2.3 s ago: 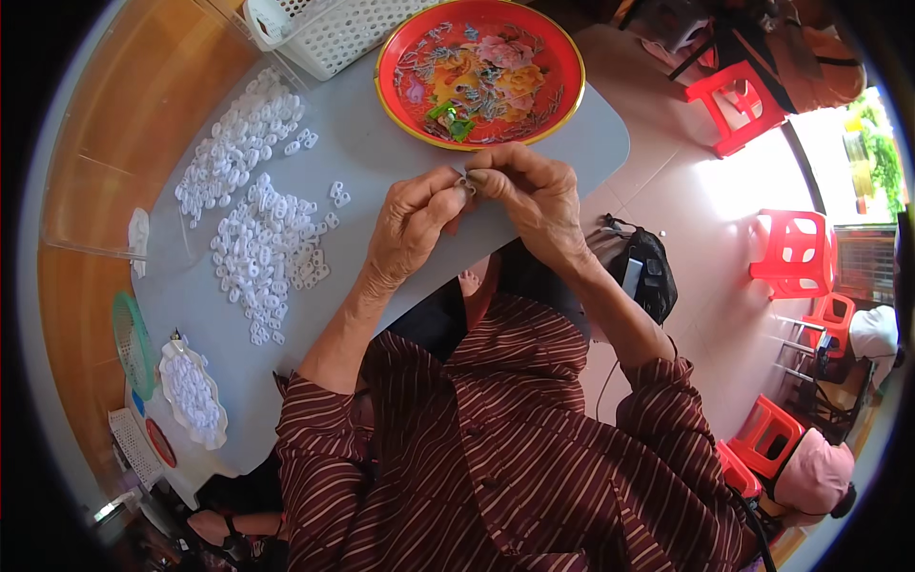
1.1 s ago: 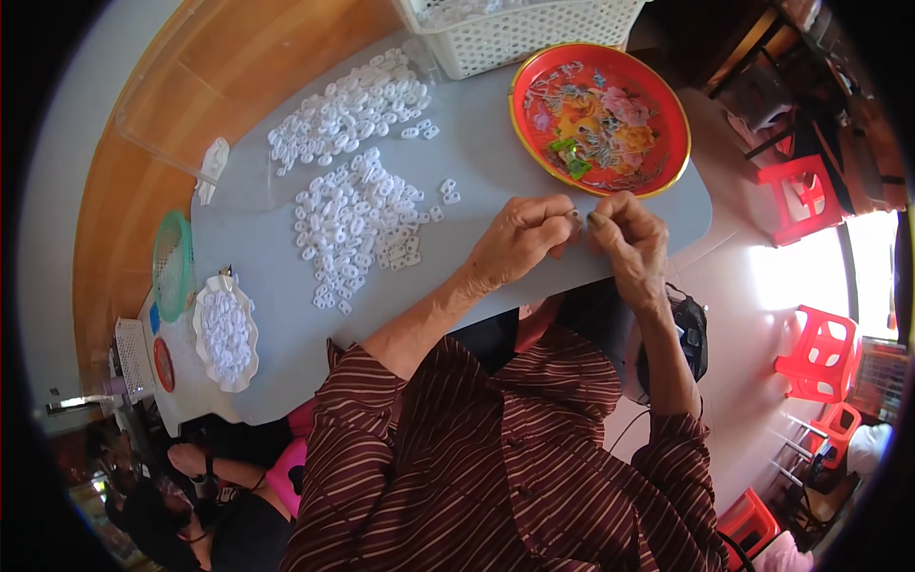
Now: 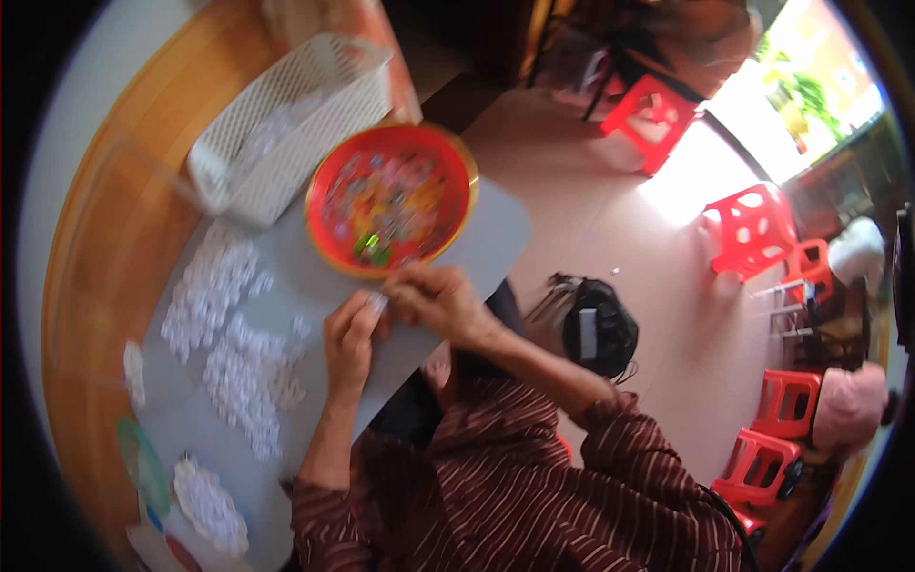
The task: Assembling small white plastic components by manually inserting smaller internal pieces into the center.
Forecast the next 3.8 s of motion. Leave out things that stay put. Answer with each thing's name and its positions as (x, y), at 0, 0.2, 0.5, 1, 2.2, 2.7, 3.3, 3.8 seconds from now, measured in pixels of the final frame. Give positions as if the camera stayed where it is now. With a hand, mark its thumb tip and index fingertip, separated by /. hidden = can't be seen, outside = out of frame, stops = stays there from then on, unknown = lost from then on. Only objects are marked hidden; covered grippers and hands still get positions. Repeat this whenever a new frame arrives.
small white plastic housing: (377, 300) (388, 293) (390, 301) stops
left hand: (369, 302)/(380, 320) (382, 296)/(389, 315) (382, 302)/(390, 321) (391, 304)/(393, 321) (392, 304)/(385, 322) (386, 300)/(396, 312) stops
right hand: (394, 290)/(393, 295) (405, 281)/(404, 288) (400, 288)/(400, 294) (399, 293)/(403, 294) (402, 294)/(408, 296) (402, 282)/(407, 287) (407, 292)/(406, 293) (405, 291)/(398, 276)

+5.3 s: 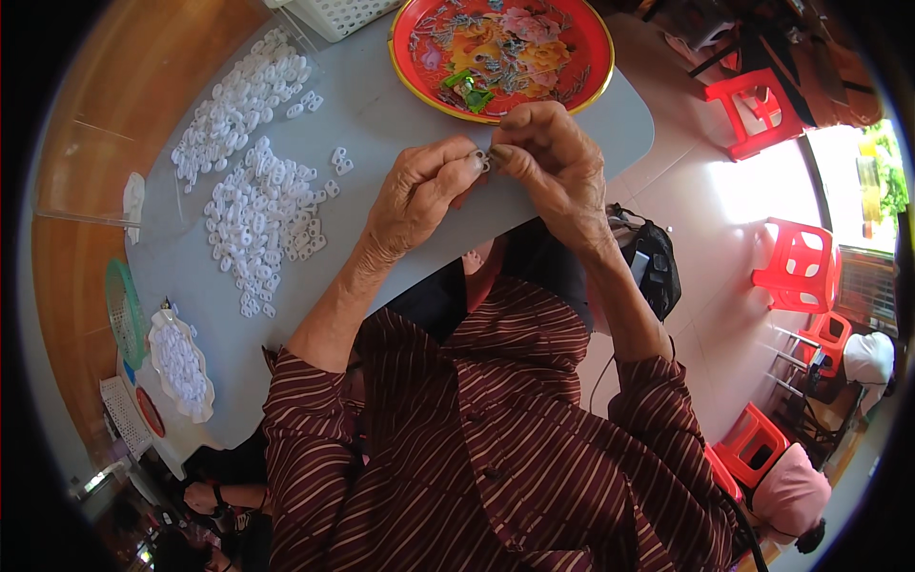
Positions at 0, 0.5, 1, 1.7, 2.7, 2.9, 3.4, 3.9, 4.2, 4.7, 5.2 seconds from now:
small white plastic housing: (482, 160) (482, 160) (483, 161) (487, 154) (488, 147) (485, 145) (485, 160) (474, 160) (467, 161) (455, 161) (456, 163)
white plastic cover with holes: hidden hidden hidden hidden hidden hidden hidden hidden (344, 152) (430, 147) (439, 146)
left hand: (474, 157)/(470, 183) (474, 158)/(466, 181) (476, 158)/(465, 185) (483, 163)/(470, 182) (479, 161)/(469, 172) (475, 158)/(469, 167) (303, 180)/(305, 169) (322, 170)/(322, 160) (338, 162)/(338, 157) (420, 135)/(432, 140) (433, 140)/(439, 134)
right hand: (498, 154)/(507, 128) (498, 157)/(506, 128) (496, 157)/(507, 130) (494, 153)/(498, 149) (496, 150)/(505, 151) (496, 150)/(501, 149) (493, 167)/(493, 159) (485, 170)/(488, 159) (468, 170)/(466, 159) (455, 170)/(451, 142) (454, 176)/(456, 134)

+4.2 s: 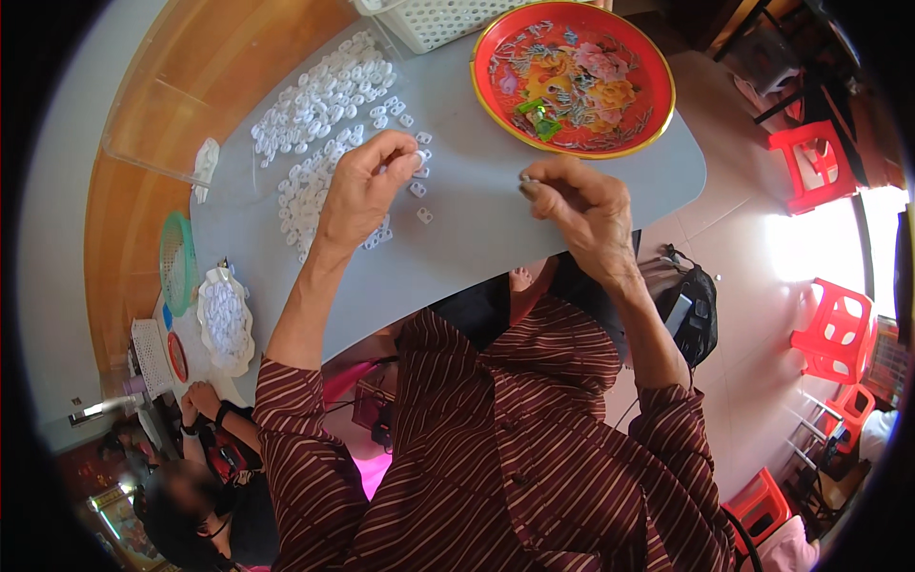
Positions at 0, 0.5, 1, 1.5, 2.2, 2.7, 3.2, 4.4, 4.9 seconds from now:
white plastic cover with holes: (420, 157) (500, 165) (508, 166) (516, 166) (525, 169) (527, 175) (527, 190) (535, 171) hidden
left hand: (414, 166)/(414, 161) (493, 153)/(503, 159) (503, 160)/(509, 155) (507, 158)/(513, 156) (516, 159)/(508, 171) (518, 159)/(512, 172) (513, 175)/(510, 183) (524, 170)/(519, 187) (526, 177)/(528, 197)
right hand: (531, 192)/(531, 182) (519, 190)/(519, 164) (518, 195)/(524, 157) (525, 186)/(526, 155) (517, 193)/(528, 151) (517, 192)/(529, 159) (517, 203)/(530, 183) (537, 184)/(536, 164) outside

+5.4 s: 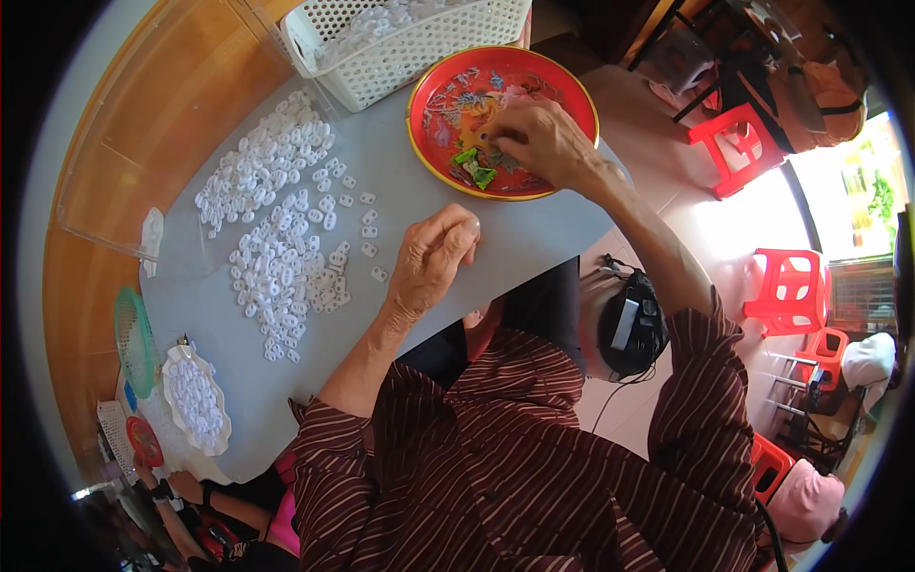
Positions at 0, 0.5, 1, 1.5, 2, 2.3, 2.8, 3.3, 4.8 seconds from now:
green candy wrapper: (475, 167) (475, 167) (475, 167) (520, 165) (527, 172) stops
left hand: (474, 224)/(472, 240) (478, 225)/(474, 245) (479, 224)/(476, 243) (476, 227)/(473, 242) (474, 228)/(474, 244) (477, 228)/(479, 245) (364, 200)/(363, 202) (240, 262)/(229, 253) (325, 204)/(329, 184)
right hand: (503, 130)/(499, 124) (466, 122)/(467, 121) (500, 121)/(504, 110) (508, 140)/(502, 132) (506, 121)/(503, 119) (483, 132)/(478, 127) (472, 203)/(465, 184) (474, 214)/(467, 201) (468, 220)/(464, 208)

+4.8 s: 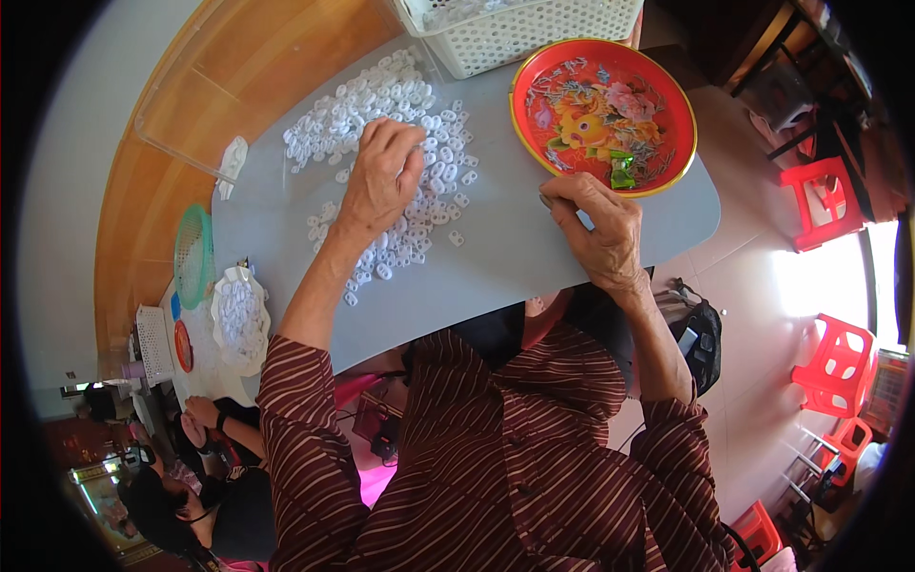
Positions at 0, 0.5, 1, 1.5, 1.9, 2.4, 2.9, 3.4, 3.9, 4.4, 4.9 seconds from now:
left hand: (417, 158)/(425, 140) (480, 135)/(484, 110) (424, 152)/(430, 131) (380, 164)/(384, 146) (399, 166)/(406, 148) (443, 168)/(457, 156) (527, 107)/(542, 92) (459, 160)/(466, 146) (428, 240)/(439, 221) (442, 239)/(449, 223) (521, 210)/(532, 181)
right hand: (557, 203)/(556, 189) (557, 205)/(553, 191) (557, 207)/(553, 192) (566, 202)/(563, 189) (566, 207)/(559, 191) (563, 206)/(557, 192) (558, 209)/(554, 197) (582, 191)/(581, 169) (575, 198)/(573, 176) (565, 205)/(561, 185) (548, 218)/(544, 194)

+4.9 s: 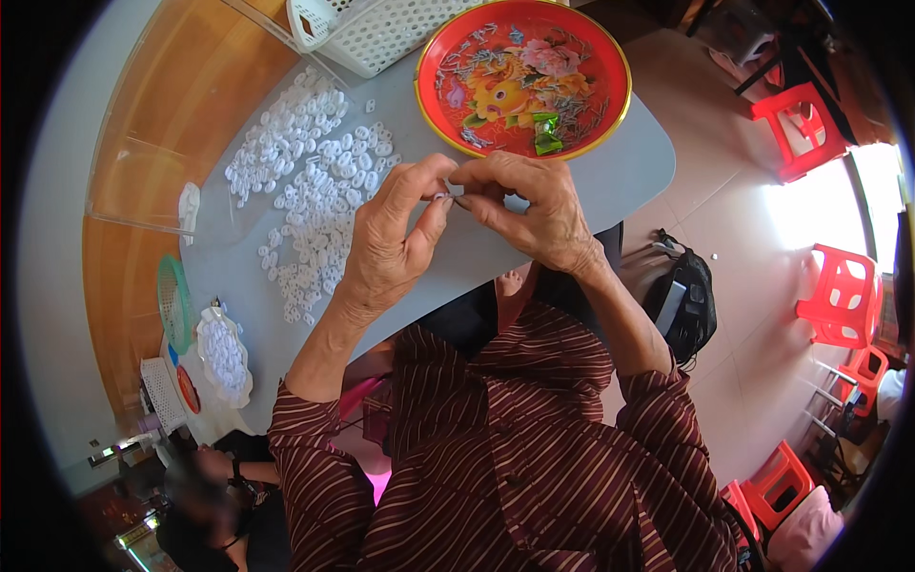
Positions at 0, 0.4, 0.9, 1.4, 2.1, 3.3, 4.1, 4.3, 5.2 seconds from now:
small white plastic housing: (442, 196) (453, 189) (459, 178) (473, 181) (469, 182) (470, 201) (471, 197) (470, 189) (465, 193)
left hand: (443, 201)/(446, 169) (449, 196)/(445, 172) (455, 183)/(462, 178) (470, 187)/(467, 180) (467, 191)/(463, 188) (467, 207)/(468, 207) (470, 203)/(476, 205) (475, 198)/(475, 199) (455, 192)/(466, 197)
right hand: (475, 203)/(464, 179) (476, 197)/(471, 180) (487, 178)/(480, 167) (488, 170)/(483, 142) (484, 176)/(481, 159) (469, 190)/(481, 187) (470, 188)/(485, 186) (470, 183)/(486, 182) (478, 171)/(483, 176)

